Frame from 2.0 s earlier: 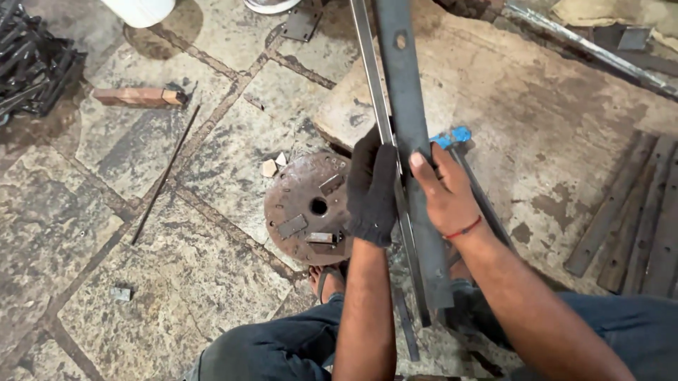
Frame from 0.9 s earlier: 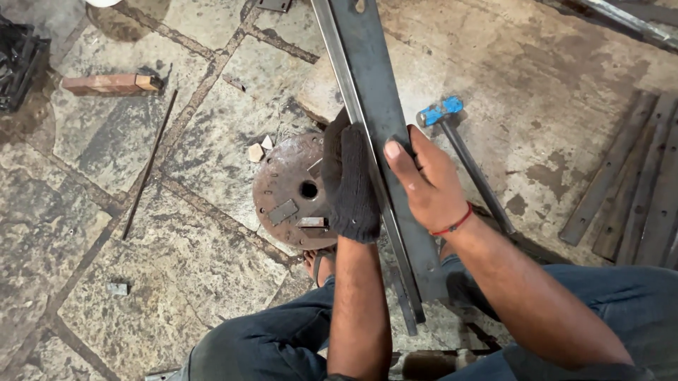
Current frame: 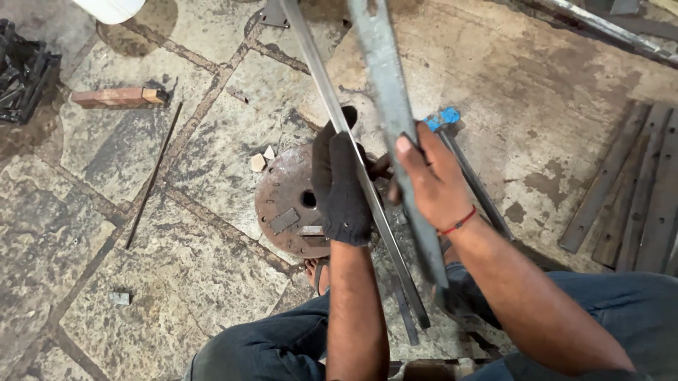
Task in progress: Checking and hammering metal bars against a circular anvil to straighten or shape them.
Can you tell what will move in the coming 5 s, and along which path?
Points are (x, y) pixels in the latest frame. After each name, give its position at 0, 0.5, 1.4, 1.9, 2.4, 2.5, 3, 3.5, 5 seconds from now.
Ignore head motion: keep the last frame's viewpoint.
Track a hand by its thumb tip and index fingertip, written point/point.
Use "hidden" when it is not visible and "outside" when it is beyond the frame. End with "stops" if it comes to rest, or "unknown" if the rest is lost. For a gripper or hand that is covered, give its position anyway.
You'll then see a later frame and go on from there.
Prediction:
flat steel bar with holes: (400, 132) (386, 140) (383, 145) (384, 147) (383, 146) (383, 147) (377, 154) (385, 150) (394, 141)
thin steel straightedge rod: (350, 148) (361, 151) (364, 155) (366, 155) (365, 156) (364, 155) (353, 152) (365, 150) (372, 153)
left hand: (341, 138)/(346, 115) (349, 137)/(354, 117) (351, 140)/(351, 121) (354, 139)/(353, 119) (351, 141)/(351, 121) (350, 143)/(351, 123) (346, 147)/(346, 127) (350, 145)/(351, 128) (360, 137)/(364, 117)
right hand: (396, 146)/(391, 147) (392, 154)/(397, 135) (390, 155)/(396, 136) (390, 154)/(396, 136) (396, 150)/(395, 136) (396, 150)/(394, 136) (388, 153)/(389, 138) (393, 154)/(395, 139) (404, 144)/(409, 156)

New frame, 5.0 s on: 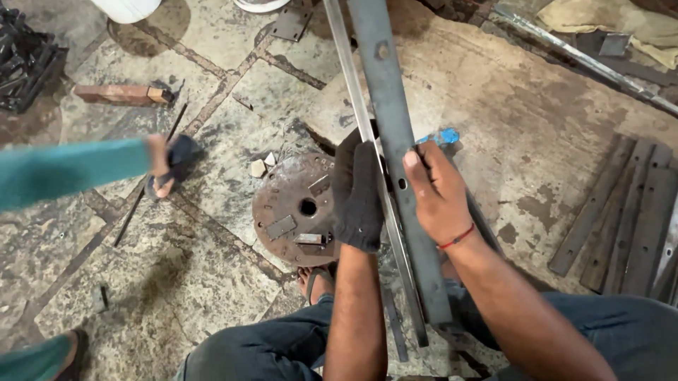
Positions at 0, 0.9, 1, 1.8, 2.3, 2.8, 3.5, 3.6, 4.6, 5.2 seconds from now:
flat steel bar with holes: (398, 153) (397, 157) (397, 157) (397, 163) (398, 165) (399, 164) (398, 167) (402, 166) (375, 218) (358, 227)
thin steel straightedge rod: (376, 164) (378, 164) (378, 163) (381, 170) (380, 171) (380, 170) (382, 190) (391, 219) (368, 272) (368, 272)
left hand: (365, 148)/(370, 128) (369, 153)/(368, 133) (369, 153)/(369, 133) (368, 155)/(368, 136) (366, 157)/(366, 138) (367, 159)/(367, 140) (372, 170)/(375, 157) (385, 196)/(381, 188) (347, 211)/(385, 224) (380, 245)/(378, 237)
right hand: (408, 157)/(412, 169) (407, 157)/(415, 175) (407, 157)/(414, 175) (410, 161)/(411, 174) (408, 163)/(412, 177) (408, 163)/(412, 177) (408, 165)/(410, 176) (408, 163)/(412, 175) (387, 221)/(372, 215) (358, 239)/(362, 227)

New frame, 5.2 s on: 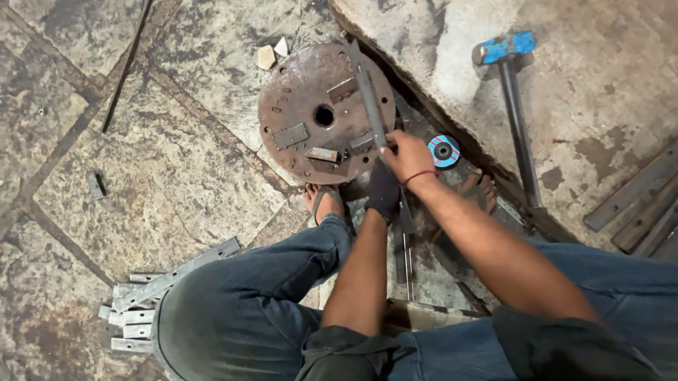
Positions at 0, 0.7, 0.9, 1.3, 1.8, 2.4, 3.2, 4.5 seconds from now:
flat steel bar with holes: (379, 135) (358, 115) (358, 110) (356, 106) (361, 107) (361, 107) (367, 116) (385, 107)
blue-headed hammer: (515, 111) (515, 111) (513, 109) (477, 116) (404, 110) (395, 111) (367, 124) (525, 120)
left hand: (402, 160)/(400, 149) (390, 164)/(382, 166) (393, 164)/(388, 168) (390, 162)/(385, 167) (392, 159)/(390, 162) (396, 159)/(392, 163) (398, 159)/(400, 169) (424, 144)/(400, 153)
right hand: (379, 151)/(386, 137) (450, 111)/(483, 94) (501, 130)/(529, 119) (470, 132)/(482, 137) (397, 143)/(410, 134) (398, 145)/(412, 137) (385, 149)/(404, 149) (485, 120)/(507, 106)

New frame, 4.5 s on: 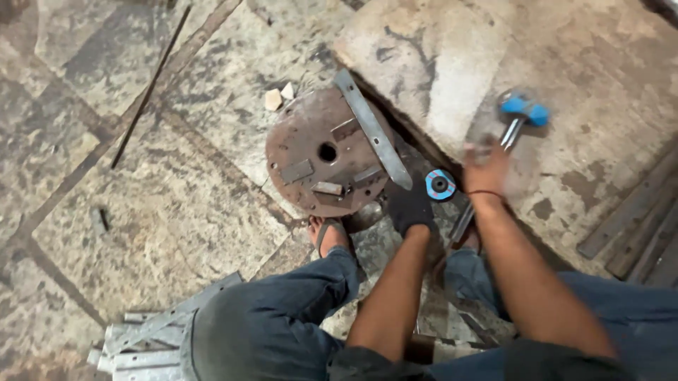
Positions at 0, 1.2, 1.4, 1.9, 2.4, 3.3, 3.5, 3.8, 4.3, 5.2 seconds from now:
flat steel bar with holes: (380, 142) (476, 94) (462, 116) (443, 119) (438, 121) stops
thin steel straightedge rod: hidden (406, 165) (394, 131) (415, 142) (420, 132) (430, 135) (430, 137) (431, 135) (431, 135) (437, 130)
blue-headed hammer: (501, 150) (542, 173) stops
left hand: (417, 173)/(396, 182) (411, 173)/(400, 169) (389, 115)/(386, 115) (401, 90)/(404, 92) (401, 86)/(405, 92) (402, 89)/(406, 93) stops
right hand: (468, 152)/(486, 141) (471, 116)/(478, 123) (462, 132)/(474, 133) (442, 146)/(448, 148) (439, 147)/(444, 151) (439, 149)/(445, 155) (440, 150)/(443, 154) (438, 150)/(443, 154) (434, 152)/(445, 155) (426, 157)/(437, 146)

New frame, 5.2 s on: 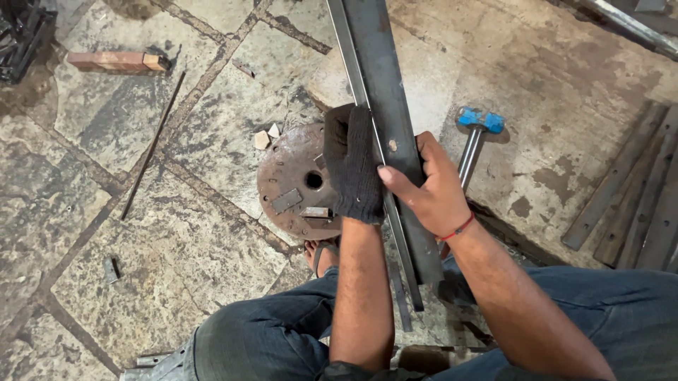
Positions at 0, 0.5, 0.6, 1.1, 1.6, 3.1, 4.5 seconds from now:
flat steel bar with holes: (396, 138) (408, 125) (401, 125) (399, 129) (401, 132) (400, 135) (399, 137)
right hand: (387, 166)/(398, 157) (409, 156)/(412, 129) (408, 153)/(412, 149) (407, 145)/(413, 171) (409, 146)/(411, 170) (408, 148)/(412, 173) (407, 150)/(412, 177)

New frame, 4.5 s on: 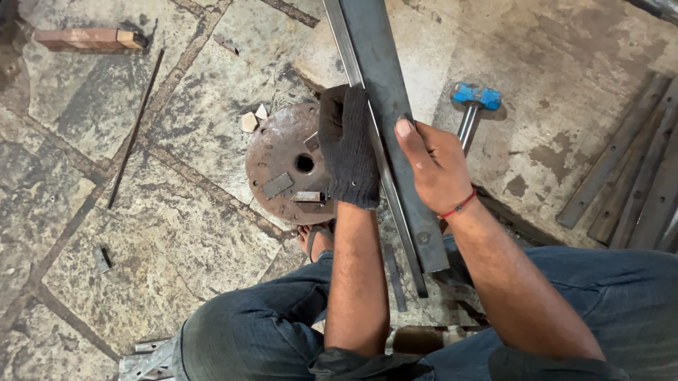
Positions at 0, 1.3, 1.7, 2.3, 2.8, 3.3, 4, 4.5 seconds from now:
flat steel bar with holes: (393, 112) (389, 114) (391, 115) (392, 114) (397, 116) (410, 124) (415, 165) (336, 175)
thin steel straightedge rod: (372, 122) (372, 126) (374, 127) (374, 132) (401, 228) (410, 254) stops
blue-headed hammer: (465, 140) (465, 140) (465, 140) (465, 140) (465, 140) (465, 140) (465, 140) (445, 162)
left hand: (359, 94)/(364, 97) (357, 99)/(363, 105) (358, 101)/(364, 104) (361, 110)/(366, 115) (404, 216)/(395, 220) (339, 111)/(312, 100) (406, 198)/(391, 202) (358, 202)/(363, 215)
right hand: (403, 126)/(409, 155) (398, 126)/(408, 155) (400, 125)/(410, 154) (402, 124)/(411, 151) (401, 128)/(409, 151) (411, 133)/(428, 141) (409, 176)/(415, 162) (442, 178)/(471, 169)

